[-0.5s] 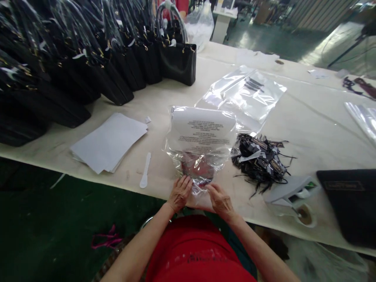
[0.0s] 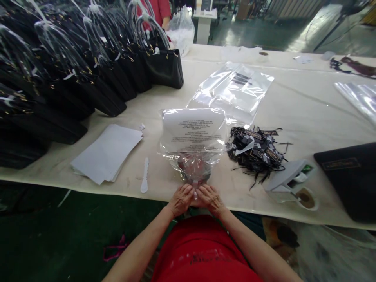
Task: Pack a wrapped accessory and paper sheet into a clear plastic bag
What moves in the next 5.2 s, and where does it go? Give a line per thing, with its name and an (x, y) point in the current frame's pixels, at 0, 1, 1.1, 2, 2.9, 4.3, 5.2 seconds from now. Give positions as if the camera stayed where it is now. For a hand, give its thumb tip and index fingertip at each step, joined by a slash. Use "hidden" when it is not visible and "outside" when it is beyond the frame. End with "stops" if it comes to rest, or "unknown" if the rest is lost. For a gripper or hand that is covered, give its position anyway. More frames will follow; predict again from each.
clear plastic bag with paper sheet and brown accessory: (193, 147) (188, 144) (189, 142) (190, 142) (195, 142) (194, 145) (201, 137)
left hand: (193, 197)/(195, 191) (192, 187)/(199, 180) (192, 187)/(200, 180) (193, 188)/(201, 179) (198, 191)/(200, 181) (196, 191)/(199, 182) (186, 155)/(186, 155)
right hand: (200, 196)/(195, 193) (303, 189)/(299, 191) unknown

